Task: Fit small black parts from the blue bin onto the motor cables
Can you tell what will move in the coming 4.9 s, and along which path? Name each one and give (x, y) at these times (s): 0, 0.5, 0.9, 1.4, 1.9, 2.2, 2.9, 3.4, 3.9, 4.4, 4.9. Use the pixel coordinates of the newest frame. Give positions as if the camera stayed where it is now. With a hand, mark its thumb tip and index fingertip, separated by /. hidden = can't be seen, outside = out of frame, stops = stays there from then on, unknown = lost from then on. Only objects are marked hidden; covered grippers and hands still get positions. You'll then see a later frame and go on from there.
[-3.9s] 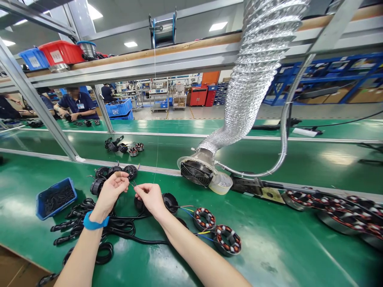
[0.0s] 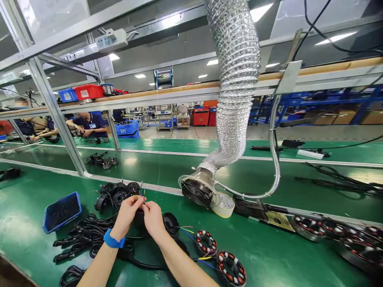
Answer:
black motor housing with cable: (133, 189) (133, 189) (125, 184) (132, 212) (127, 227) (122, 241) (130, 241) hidden hidden hidden hidden
left hand: (143, 198)/(143, 200) (128, 198)/(124, 200) (113, 195)/(116, 195) (127, 232)/(128, 230) (124, 239)/(125, 236) (84, 207)/(86, 209) (71, 206)/(71, 207) (71, 204)/(68, 209) (67, 207)/(67, 208) (81, 208)/(79, 207) (106, 224)/(104, 225)
right hand: (143, 205)/(142, 213) (150, 206)/(158, 194) (138, 202)/(139, 191) (131, 205)/(134, 199) (123, 219)/(124, 221) (120, 229)/(124, 232) (123, 226)/(125, 229) (115, 229)/(112, 231) (115, 231)/(115, 235) (119, 228)/(119, 237) (118, 230)/(118, 238)

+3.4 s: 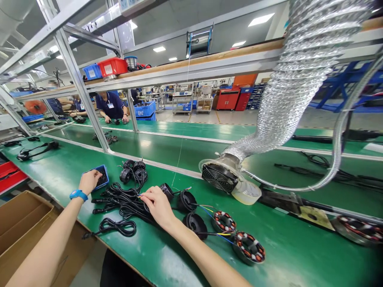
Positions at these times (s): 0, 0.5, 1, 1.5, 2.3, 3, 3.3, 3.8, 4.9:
left hand: (102, 173)/(100, 176) (100, 175)/(99, 176) (112, 177)/(110, 176) (134, 192)/(131, 193) (139, 196)/(136, 193) (134, 192)/(133, 190) (136, 194)/(135, 192) (137, 194)/(134, 194) (136, 191)/(131, 187)
right hand: (142, 197)/(138, 198) (142, 198)/(141, 201) (144, 196)/(144, 203) stops

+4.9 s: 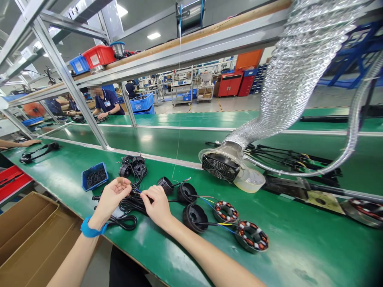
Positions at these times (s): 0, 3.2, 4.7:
black motor housing with cable: (165, 186) (165, 186) (168, 171)
right hand: (142, 194)/(142, 199) (147, 195)/(149, 179) (167, 160)/(171, 155)

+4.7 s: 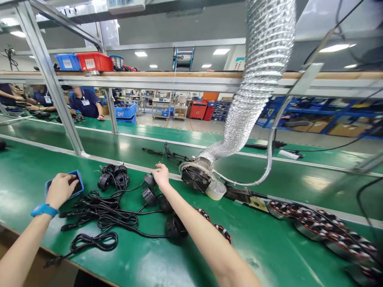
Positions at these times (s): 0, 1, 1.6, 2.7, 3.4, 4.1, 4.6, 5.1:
black motor housing with cable: hidden (125, 168) (126, 170) (140, 203) (141, 206) (139, 208) stops
left hand: (80, 178)/(75, 177) (129, 176)/(127, 171) (112, 168)/(120, 164) (79, 180)/(71, 181) (73, 178)/(71, 179) (122, 207)/(118, 204) (121, 207)/(115, 203) (125, 211)/(120, 208)
right hand: (151, 171)/(155, 166) (130, 170)/(129, 175) (125, 177)/(126, 165) (124, 211)/(125, 210) (128, 216)/(127, 215) (132, 212)/(132, 218) stops

